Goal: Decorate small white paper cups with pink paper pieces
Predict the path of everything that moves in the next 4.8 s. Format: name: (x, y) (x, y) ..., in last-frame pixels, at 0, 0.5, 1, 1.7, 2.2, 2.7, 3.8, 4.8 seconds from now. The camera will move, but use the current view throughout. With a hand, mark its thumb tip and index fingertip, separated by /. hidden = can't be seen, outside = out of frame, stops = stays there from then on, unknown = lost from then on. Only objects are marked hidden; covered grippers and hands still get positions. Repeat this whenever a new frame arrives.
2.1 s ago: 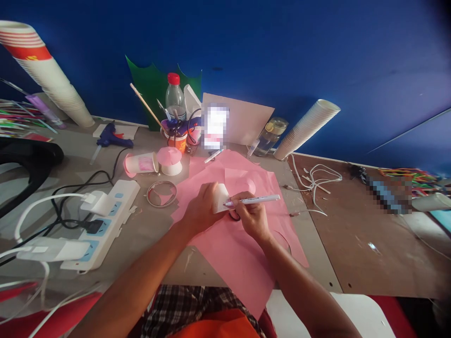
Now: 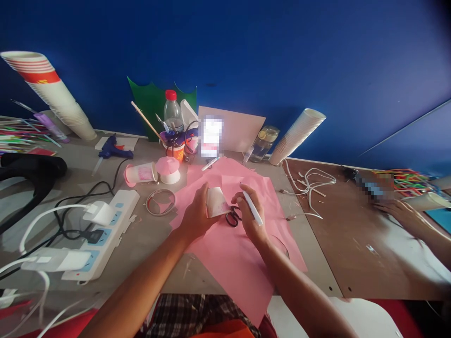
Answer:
small white paper cup: (216, 202) (220, 206) (222, 208) (223, 210) (227, 206) stops
white marker pen: (252, 207) (245, 204) (242, 205) (243, 203) (248, 199) stops
left hand: (223, 213)/(208, 183) (225, 217)/(211, 183) (227, 220)/(213, 186) (229, 222)/(217, 189) (230, 223)/(217, 187) (230, 222)/(218, 190) (220, 204)/(221, 220) (222, 205)/(222, 216)
right hand: (240, 198)/(240, 188) (233, 198)/(236, 187) (229, 201)/(232, 188) (229, 204)/(234, 186) unknown

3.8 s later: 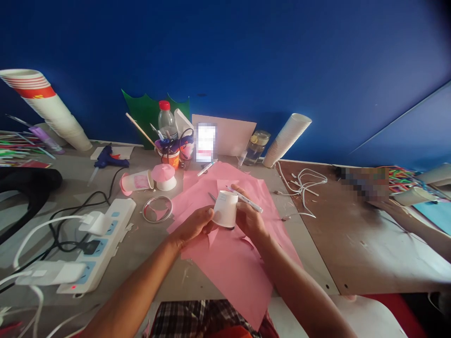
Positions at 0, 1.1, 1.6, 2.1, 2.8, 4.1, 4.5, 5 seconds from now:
white marker pen: (247, 200) (245, 201) (241, 205) (244, 203) (249, 200) hidden hidden (241, 210)
left hand: (215, 208)/(217, 225) (217, 209)/(218, 220) (225, 214)/(222, 200) (222, 215)/(215, 198) (224, 220)/(219, 200) stops

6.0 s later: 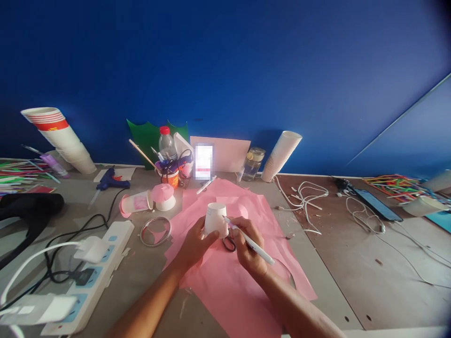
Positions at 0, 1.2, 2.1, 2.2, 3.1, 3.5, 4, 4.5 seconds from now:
white marker pen: (252, 243) (248, 241) (249, 241) (249, 241) (250, 241) (251, 237) (248, 240) (245, 230)
right hand: (235, 229)/(231, 225) (232, 230)/(230, 225) (232, 229)/(230, 224) (233, 229)/(230, 224) (234, 229)/(232, 226) (239, 224)/(237, 219) (234, 229)/(230, 224) (237, 221)/(237, 207)

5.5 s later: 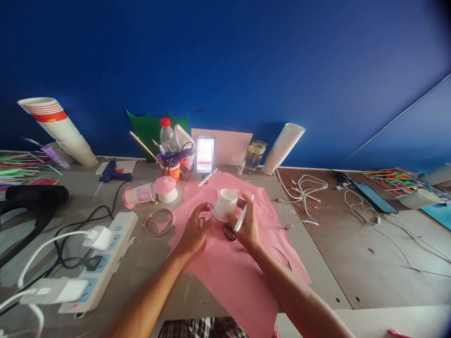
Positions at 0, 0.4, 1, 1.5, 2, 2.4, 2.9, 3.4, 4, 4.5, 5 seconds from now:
white marker pen: (242, 216) (238, 213) (235, 213) (246, 224) (241, 223) (237, 225) (240, 225) (243, 228) (237, 211) (256, 184) (240, 187)
small white pen cap: hidden (195, 216) (202, 212) (208, 213) (213, 216) (217, 221) hidden hidden hidden hidden hidden
left hand: (213, 217)/(210, 204) (200, 219)/(201, 203) (209, 213)/(202, 203) (207, 215)/(211, 211) (207, 218)/(216, 215) (212, 221)/(220, 219) (218, 232)/(219, 234) (220, 234)/(220, 239) (221, 229)/(224, 229) (216, 224)/(217, 222) (216, 223)/(216, 220)
right hand: (229, 214)/(240, 195) (229, 212)/(236, 195) (226, 213)/(231, 196) (247, 216)/(227, 215) (233, 216)/(227, 222) (227, 217)/(222, 223) (232, 215)/(226, 225) (233, 218)/(228, 232) (224, 223)/(219, 225) (252, 195)/(255, 191) (252, 198)/(251, 189)

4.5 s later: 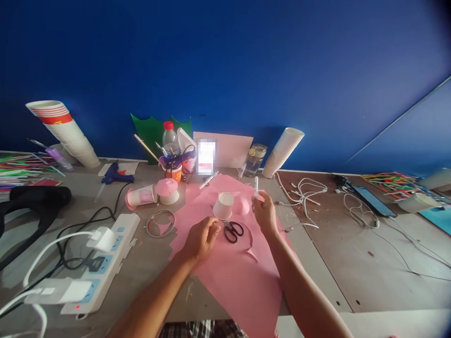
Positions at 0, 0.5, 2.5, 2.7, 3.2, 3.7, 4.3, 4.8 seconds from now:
small white paper cup: (223, 206) (223, 206) (217, 208) (208, 213) (215, 224) (212, 223) (216, 223) (214, 226)
white marker pen: (256, 187) (240, 190) stops
small pink paper cone: (241, 205) (241, 205) (234, 201) (225, 210) (234, 205) (215, 214) hidden hidden
left hand: (217, 226)/(218, 224) (217, 226)/(217, 222) (216, 220)/(211, 204) (217, 220)/(205, 199) (222, 232)/(218, 214) (221, 234)/(215, 207) (223, 234)/(214, 205) (205, 217)/(202, 200)
right hand: (253, 197)/(255, 193) (253, 200)/(251, 192) (235, 202)/(232, 199) (225, 212)/(223, 207) (234, 212)/(232, 198) (214, 230)/(210, 213) (231, 211)/(232, 201) (235, 208)/(235, 198)

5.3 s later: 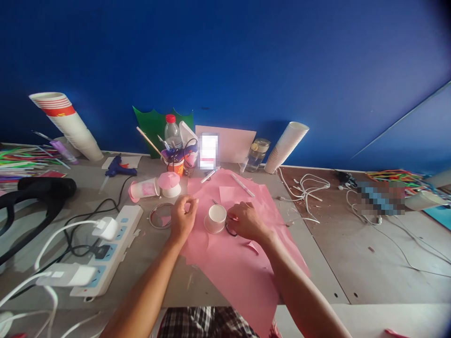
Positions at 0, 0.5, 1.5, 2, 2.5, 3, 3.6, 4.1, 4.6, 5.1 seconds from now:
small white paper cup: (215, 219) (215, 219) (216, 217) (216, 217) (213, 213) (202, 204) stops
black-handled scissors: (228, 221) (230, 213) (227, 218) (227, 220) (231, 203) (235, 195) (269, 183) (267, 183) (255, 191) (249, 195)
left hand: (196, 200)/(195, 202) (200, 202)/(200, 205) (222, 228)/(218, 201) (223, 226)/(221, 206) (219, 219)/(213, 201) (211, 208)/(198, 191) (220, 228)/(221, 230) (220, 227)/(219, 231) (218, 226)/(218, 230) (216, 226)/(217, 229)
right hand: (233, 219)/(233, 221) (238, 217)/(236, 217) (236, 209)/(233, 200) (232, 221)/(226, 219) (234, 213)/(230, 201) (237, 206)/(232, 193) (267, 188)/(263, 179) (269, 192)/(261, 180) (261, 203)/(246, 190) (258, 209)/(241, 193)

